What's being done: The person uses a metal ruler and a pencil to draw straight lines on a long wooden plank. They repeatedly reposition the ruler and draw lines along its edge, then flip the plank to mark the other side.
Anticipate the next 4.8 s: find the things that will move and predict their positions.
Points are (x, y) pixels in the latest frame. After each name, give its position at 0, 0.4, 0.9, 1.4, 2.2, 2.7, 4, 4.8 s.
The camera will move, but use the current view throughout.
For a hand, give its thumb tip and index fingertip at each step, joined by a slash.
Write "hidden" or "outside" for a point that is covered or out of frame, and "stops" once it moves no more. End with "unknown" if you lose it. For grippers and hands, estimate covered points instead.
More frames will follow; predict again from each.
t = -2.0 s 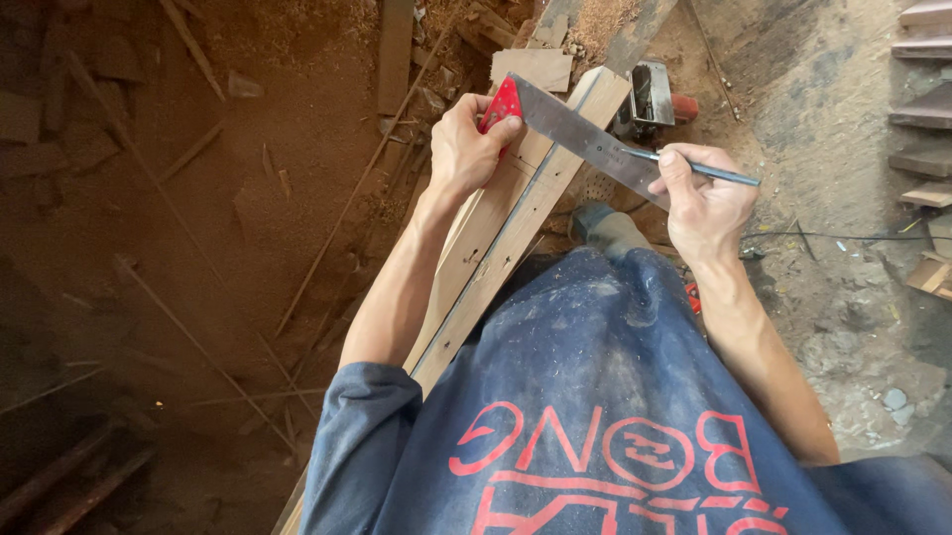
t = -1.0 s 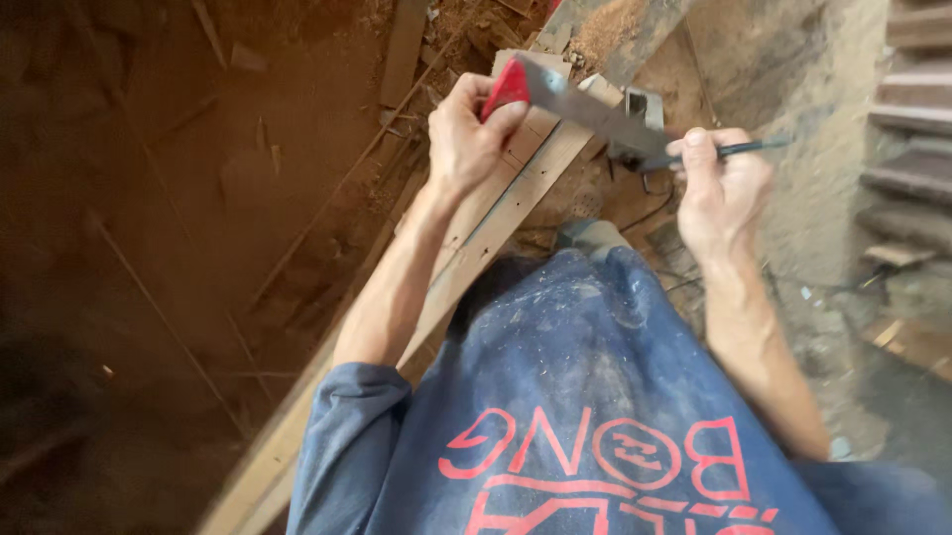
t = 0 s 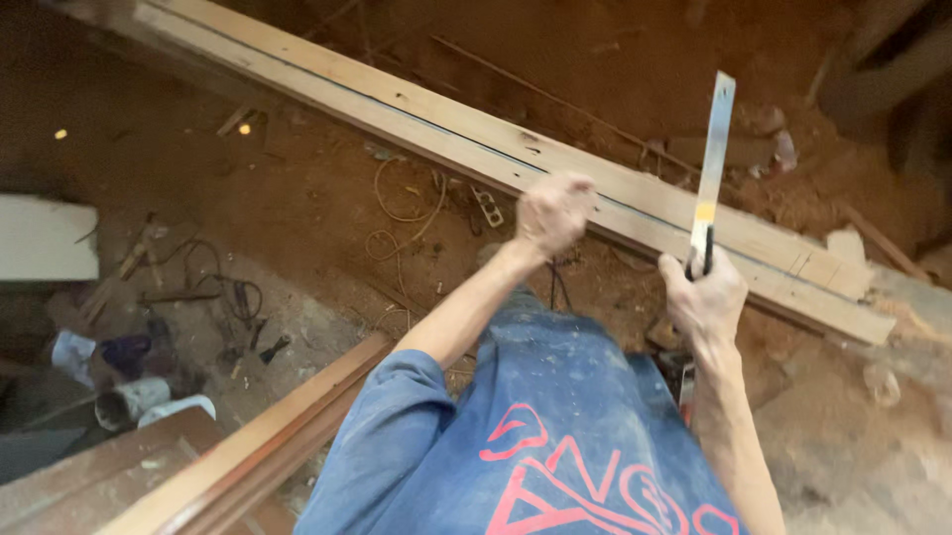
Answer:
metal try square with red handle: (704, 223) (623, 147) (539, 102) (550, 75) (544, 86) (479, 118) (480, 93) (517, 124)
dark blue-green pencil: (707, 253) (608, 172) (534, 119) (545, 88) (541, 100) (480, 150) (480, 133) (504, 159)
long wooden plank: (483, 132) (483, 132) (467, 119) (484, 110) (470, 92) (407, 0) stops
long wooden plank with dark edge stripe: (483, 163) (483, 163) (483, 163) (483, 163) (483, 163) (444, 163) (434, 104) (461, 156)
left hand: (588, 189)/(586, 183) (422, 108)/(397, 92) (504, 128)/(499, 87) (531, 91)/(499, 80) (529, 104)/(508, 104) (393, 69)/(370, 40) (349, 70)/(351, 72) (380, 116)/(386, 115)
right hand: (665, 255)/(690, 273) (579, 179)/(600, 188) (511, 142)/(543, 121) (537, 110)/(568, 101) (533, 118)/(556, 109) (468, 183)/(489, 112) (516, 127)/(485, 85) (518, 183)/(510, 115)

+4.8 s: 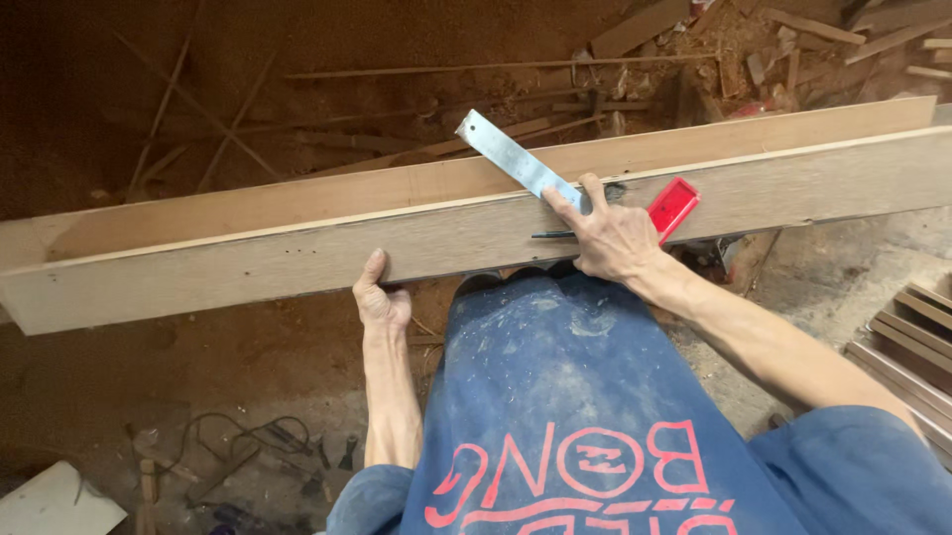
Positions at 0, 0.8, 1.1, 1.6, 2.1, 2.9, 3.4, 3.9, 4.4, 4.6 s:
metal try square with red handle: (555, 189) (568, 145) (730, 219) (637, 290) (538, 306) (412, 193) (403, 213) stops
dark blue-green pencil: (565, 233) (574, 194) (752, 248) (647, 311) (659, 349) (539, 338) (514, 355) (486, 318) (474, 312) (472, 313)
long wooden plank with dark edge stripe: (483, 235) (470, 192) (337, 267) stops
left hand: (381, 254)/(375, 242) (445, 238)/(432, 249) (530, 292)/(523, 263) (557, 334)/(562, 324) (481, 310)/(477, 291) (373, 135)/(385, 121) (369, 156)/(379, 136) (365, 147)/(366, 132) (367, 146)/(369, 131) (369, 146)/(373, 129)
right hand: (591, 246)/(546, 187) (563, 221)/(578, 137) (743, 231)/(754, 192) (671, 294)/(658, 257) (671, 326)/(635, 313) (560, 326)/(525, 310) (537, 347)/(508, 328) (490, 304)/(479, 294) (469, 299)/(465, 287) (465, 299)/(464, 287)

